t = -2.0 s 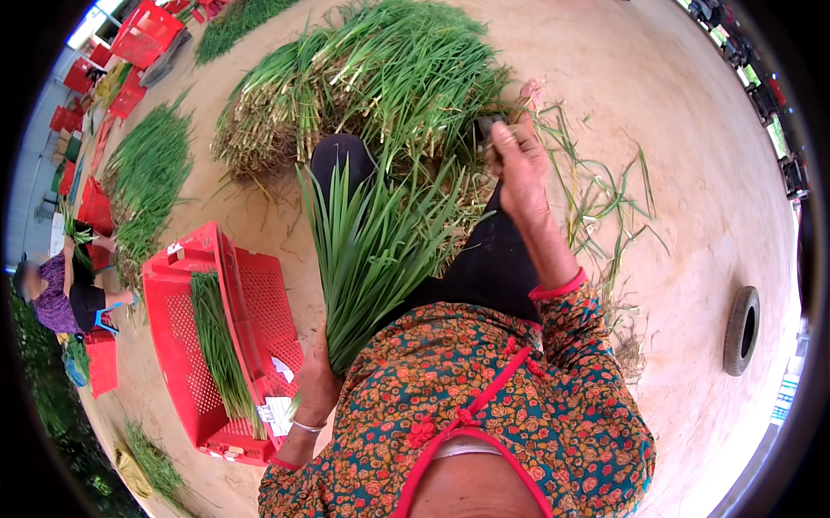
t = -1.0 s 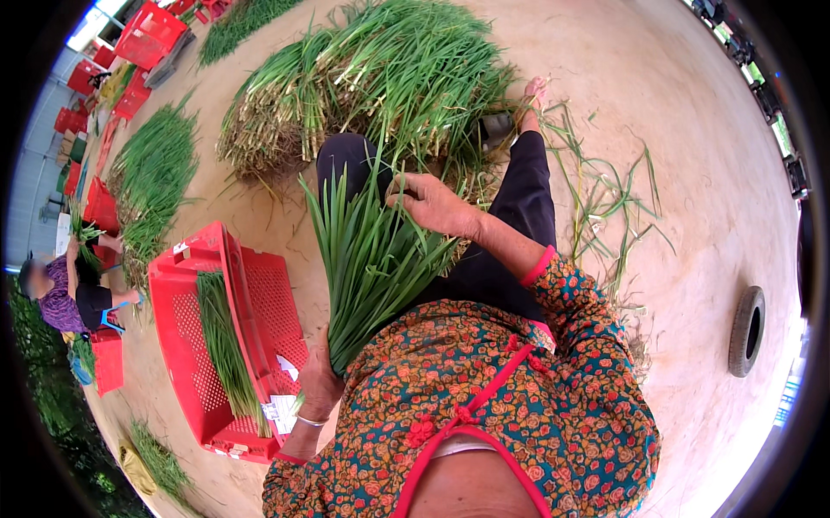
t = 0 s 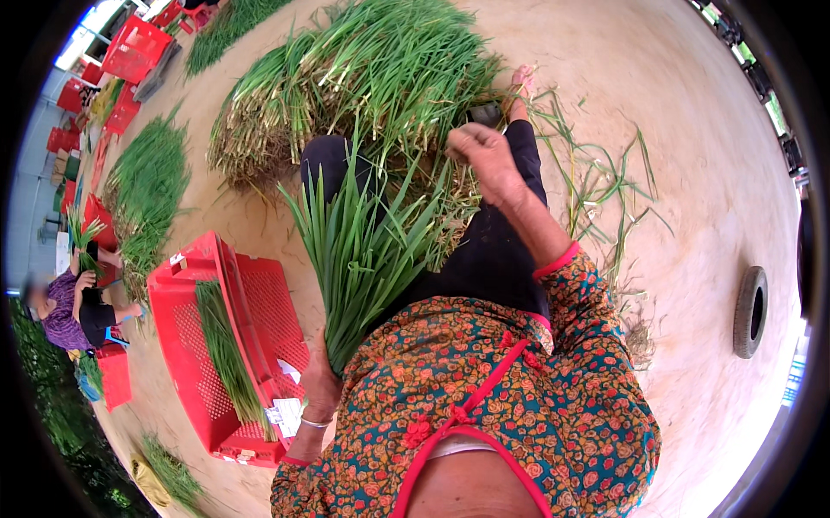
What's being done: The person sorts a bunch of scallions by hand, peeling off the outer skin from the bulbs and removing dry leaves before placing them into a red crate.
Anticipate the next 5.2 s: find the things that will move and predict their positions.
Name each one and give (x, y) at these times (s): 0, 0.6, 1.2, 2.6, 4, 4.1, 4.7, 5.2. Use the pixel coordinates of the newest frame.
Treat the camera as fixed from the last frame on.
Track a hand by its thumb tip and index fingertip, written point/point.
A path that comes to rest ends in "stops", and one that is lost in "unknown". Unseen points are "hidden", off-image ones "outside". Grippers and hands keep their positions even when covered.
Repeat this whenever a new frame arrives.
bunch of trimmed green scallions: (357, 268) (355, 266) (359, 265) (226, 336) hidden hidden hidden hidden
bunch of long scallions with white stalks: hidden hidden hidden hidden (452, 102) (454, 113) (431, 121) (457, 112)
left hand: (351, 362)/(318, 328) (346, 357)/(319, 326) (346, 357)/(319, 326) (207, 244)/(193, 227) (353, 192)/(349, 192) (359, 163)/(362, 168) (408, 139)/(401, 140) (452, 145)/(447, 136)
right hand: (450, 133)/(446, 143) (450, 183)/(452, 201) (438, 205)/(439, 203) (428, 178)/(433, 180) (444, 122)/(442, 129) (445, 134)/(444, 140) (404, 133)/(426, 142) (438, 136)/(439, 141)

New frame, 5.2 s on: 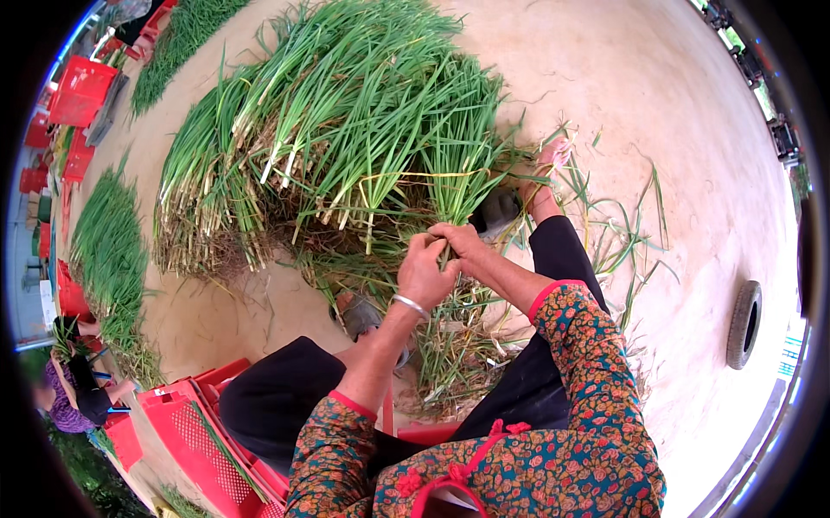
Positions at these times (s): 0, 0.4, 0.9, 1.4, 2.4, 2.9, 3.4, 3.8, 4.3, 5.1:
bunch of long scallions with white stalks: (454, 197) (456, 192) (465, 199) (472, 178) (409, 213) (355, 294) (431, 278) (427, 305) (414, 508) (323, 461)
left hand: (452, 258)/(445, 241) (370, 250)/(375, 234) (434, 241)/(440, 231) (424, 241)/(431, 236) (472, 295)/(464, 267) (402, 316)/(407, 288) (448, 370)/(438, 307) (438, 349)/(427, 298) (313, 419)/(404, 398) (351, 496)/(334, 470)
right hand: (430, 227)/(431, 231) (437, 234)/(438, 231) (443, 243)/(442, 240) (457, 220)/(461, 209) (448, 297)/(446, 241) (429, 369)/(439, 330) (419, 392)/(409, 296) (424, 374)/(416, 338) (386, 513)/outside outside

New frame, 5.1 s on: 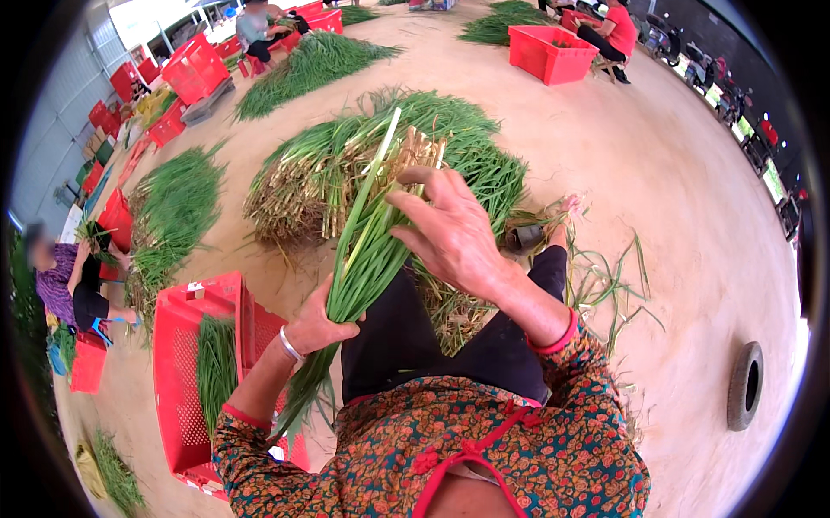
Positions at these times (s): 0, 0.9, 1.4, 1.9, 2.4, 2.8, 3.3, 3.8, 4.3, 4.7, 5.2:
bunch of long scallions with white stalks: (363, 269) (384, 295) (381, 302) (382, 297) (344, 286) (341, 295) (352, 302) (361, 300) (334, 308) (341, 312) (354, 314)
left hand: (359, 328)/(361, 293) (350, 314)/(364, 270) (344, 327)/(363, 294) (343, 332)/(354, 292) (348, 334)/(330, 298) (359, 347)/(351, 327) (356, 353)/(346, 322) (338, 336)/(330, 302) (343, 361)/(351, 326) (339, 369)/(361, 334) (336, 364)/(370, 337)
right hand: (403, 231)/(396, 198) (569, 216)/(585, 193) (435, 250)/(434, 256) (634, 207)/(628, 212) (538, 233)/(528, 238) (459, 257)/(458, 245) (382, 267)/(374, 260) (484, 256)/(476, 265) (556, 242)/(556, 232) (378, 261)/(373, 228) (453, 182)/(439, 188)

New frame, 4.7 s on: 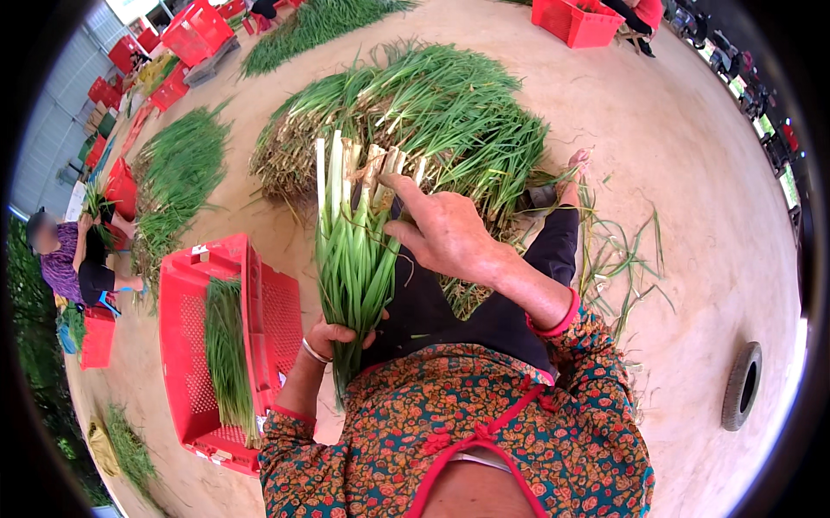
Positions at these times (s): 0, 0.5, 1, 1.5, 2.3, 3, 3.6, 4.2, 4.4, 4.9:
bunch of long scallions with white stalks: (353, 275) (367, 277) (370, 275) (369, 275) (376, 281) (368, 281) (375, 280) (382, 283) (388, 289) (382, 266)
left hand: (349, 337)/(373, 298) (346, 332)/(383, 301) (347, 326)/(383, 300) (343, 325)/(384, 304) (346, 336)/(386, 315) (364, 338)/(382, 313) (370, 340)/(384, 314) (376, 342)/(383, 316) (383, 340)/(385, 319) (379, 311)/(375, 287)
right hand: (396, 222)/(391, 185) (485, 137)/(467, 144) (429, 188)/(425, 196) (511, 176)/(515, 159) (418, 191)/(427, 171) (403, 242)/(402, 237) (564, 153)/(561, 162) (445, 219)/(452, 230) (515, 185)/(519, 204) (433, 233)/(435, 223)

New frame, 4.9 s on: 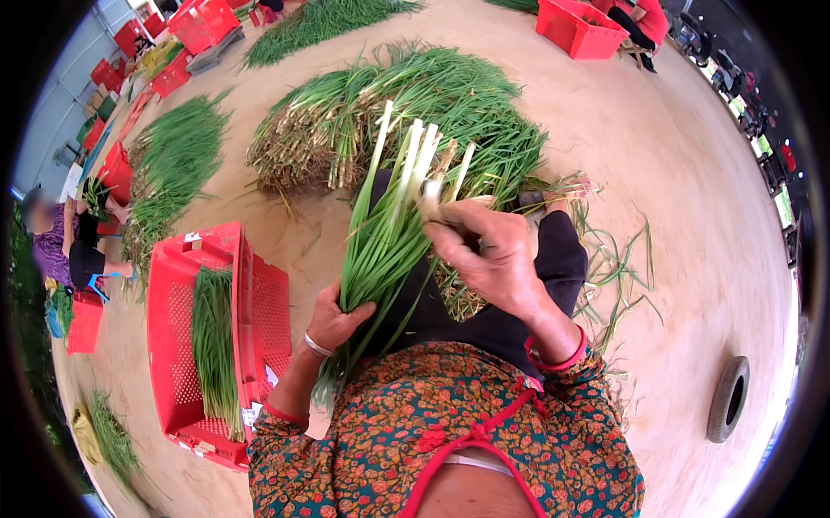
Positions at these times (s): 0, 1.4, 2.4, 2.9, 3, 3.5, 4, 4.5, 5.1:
bunch of long scallions with white stalks: (376, 262) (482, 145) (475, 195) (467, 207) (467, 207) (462, 212) (439, 208) (449, 212) (461, 208)
left hand: (370, 306)/(367, 282) (490, 187)/(474, 160) (481, 269)/(492, 243) (457, 129)/(439, 56) (460, 120)/(451, 76) (439, 91)/(441, 86) (423, 162)/(430, 79) (471, 167)/(474, 127) (492, 165)/(487, 119)
right hand: (431, 227)/(434, 217) (467, 179)/(463, 166) (459, 234)/(462, 199) (447, 246)/(449, 202) (448, 248)/(449, 203) (443, 255)/(443, 213) (423, 246)/(428, 206) (475, 185)/(501, 144) (499, 135)/(495, 109)

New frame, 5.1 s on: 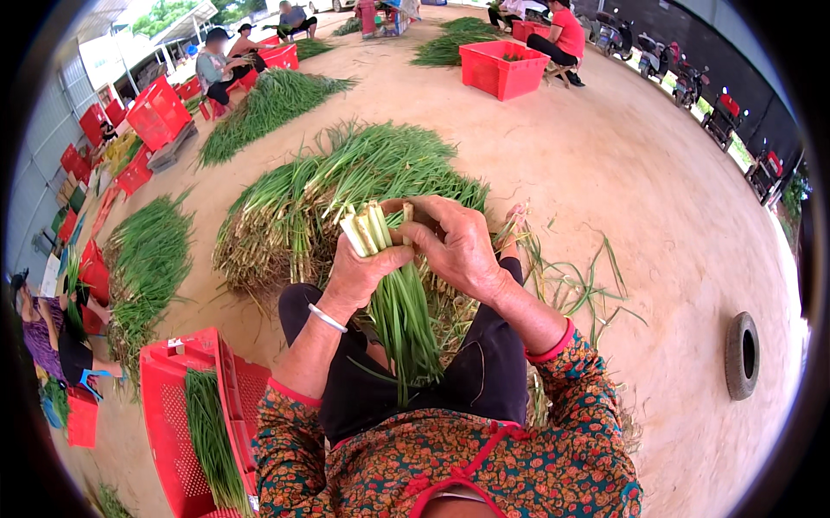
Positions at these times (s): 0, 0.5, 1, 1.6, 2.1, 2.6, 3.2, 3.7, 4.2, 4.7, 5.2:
bunch of long scallions with white stalks: (393, 295) (396, 303) (395, 294) (404, 339) (396, 293) (355, 302) (338, 365) stops
left hand: (412, 251)/(401, 208) (414, 259)/(403, 219) (397, 227)/(395, 211) (440, 354)/(433, 319) (340, 376)/(346, 310) (375, 390)/(384, 368) (316, 480)/(331, 467) (311, 483)/(322, 477) (310, 480)/(318, 473) (314, 480)/(326, 477) (313, 481)/(326, 476)
right hand: (412, 224)/(402, 201) (410, 225)/(419, 229) (401, 301)/(424, 226) (462, 304)/(389, 308) (380, 314)/(370, 300) (386, 334)/(389, 305) (425, 329)/(428, 354) (455, 291)/(450, 285) (398, 262)/(395, 243) (421, 226)/(426, 226) (369, 295)/(373, 288)

